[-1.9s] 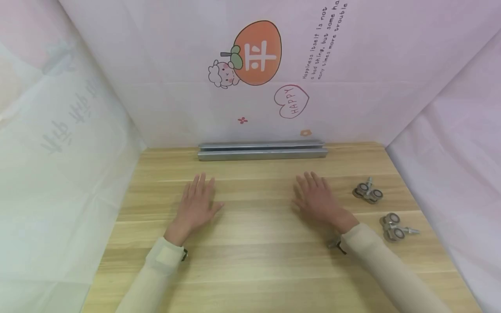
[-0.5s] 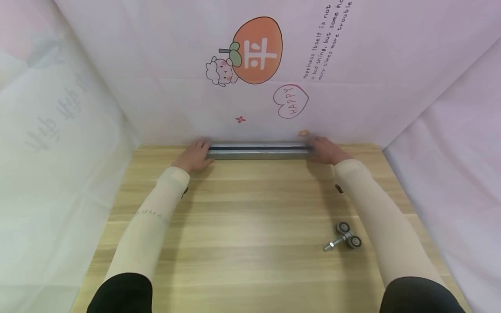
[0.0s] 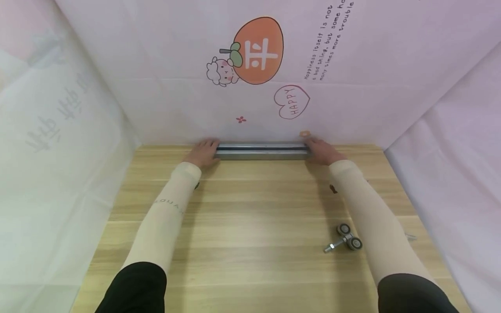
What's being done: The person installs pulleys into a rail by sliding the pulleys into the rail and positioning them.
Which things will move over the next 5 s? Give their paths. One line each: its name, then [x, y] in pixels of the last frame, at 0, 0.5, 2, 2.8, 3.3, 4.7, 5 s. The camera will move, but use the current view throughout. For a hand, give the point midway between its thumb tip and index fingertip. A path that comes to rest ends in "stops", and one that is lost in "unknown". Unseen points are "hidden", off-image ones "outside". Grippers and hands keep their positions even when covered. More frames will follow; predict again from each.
silver metal channel rail: [261, 151] [261, 151] [247, 176] [232, 206] [226, 212] stops
left hand: [223, 150] [222, 151] [202, 175] [182, 205] [177, 213] stops
right hand: [311, 152] [311, 151] [305, 177] [296, 208] [292, 214] [330, 224] [337, 248]

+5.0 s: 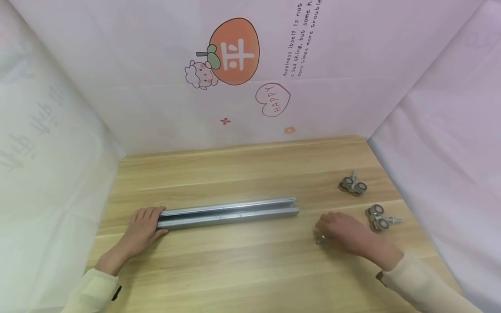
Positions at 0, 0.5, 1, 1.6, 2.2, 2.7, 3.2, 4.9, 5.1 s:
metal pulley with wheels and bolt: [327, 237] [335, 224] [333, 222] [334, 219] [333, 223] [332, 220] [330, 220] [324, 213] [320, 209]
right hand: [327, 239] [326, 243] [328, 238] [327, 231] [337, 219] [344, 217] [339, 216] [338, 211] [334, 208]

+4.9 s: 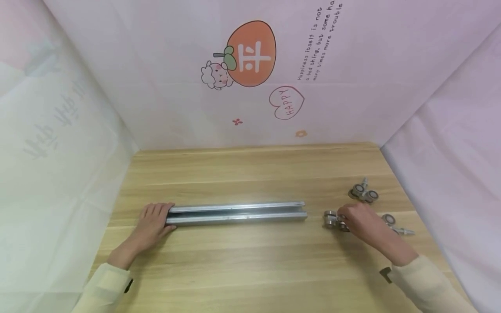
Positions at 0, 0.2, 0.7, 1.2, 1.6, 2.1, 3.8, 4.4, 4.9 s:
metal pulley with wheels and bolt: [336, 220] [332, 216] [318, 212] [312, 212] [311, 211] [306, 210] [293, 211] [286, 211] [279, 211]
right hand: [348, 218] [344, 215] [330, 208] [322, 209] [319, 209] [314, 210] [299, 209] [291, 210] [286, 210]

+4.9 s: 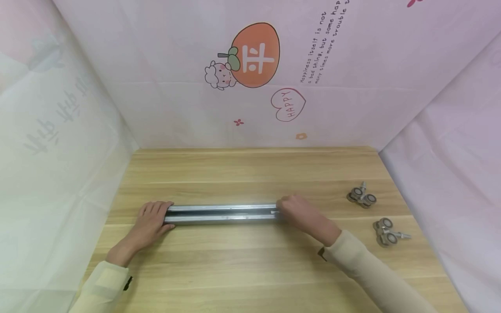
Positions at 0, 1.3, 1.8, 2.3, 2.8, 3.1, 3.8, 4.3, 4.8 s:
metal pulley with wheels and bolt: [279, 212] [258, 212] [250, 212] [240, 213] [235, 213] stops
left hand: [177, 214] [177, 215] [177, 215] [178, 215] [178, 215] [178, 215] [185, 210] [215, 199] [240, 204]
right hand: [285, 211] [266, 212] [259, 212] [249, 212] [243, 211] [241, 211] [273, 205] [285, 208] [282, 212]

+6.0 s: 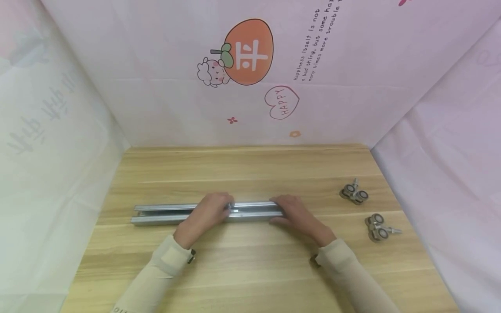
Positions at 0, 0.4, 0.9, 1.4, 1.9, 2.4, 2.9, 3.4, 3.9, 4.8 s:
metal pulley with wheels and bolt: [231, 210] [224, 209] [219, 210] [215, 210] [206, 210] [202, 211] [195, 210] [190, 210] [183, 210] [168, 212]
left hand: [235, 209] [228, 210] [224, 209] [219, 209] [212, 209] [208, 210] [202, 210] [196, 210] [189, 210] [172, 211]

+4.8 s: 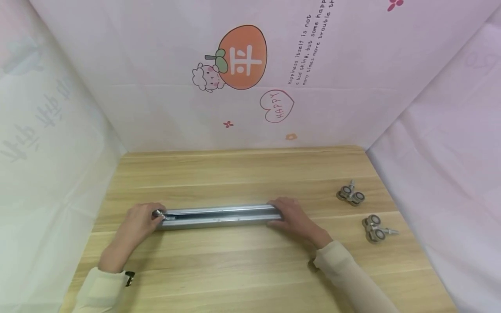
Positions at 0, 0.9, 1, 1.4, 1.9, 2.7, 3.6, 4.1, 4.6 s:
metal pulley with wheels and bolt: [164, 217] [152, 217] stops
left hand: [169, 215] [157, 216] [157, 216] [156, 216] [155, 215] [152, 210] [153, 217] [156, 218] [158, 220]
right hand: [273, 214] [272, 214] [272, 214] [272, 215] [273, 214] [287, 210] [358, 195] [390, 209] [391, 229]

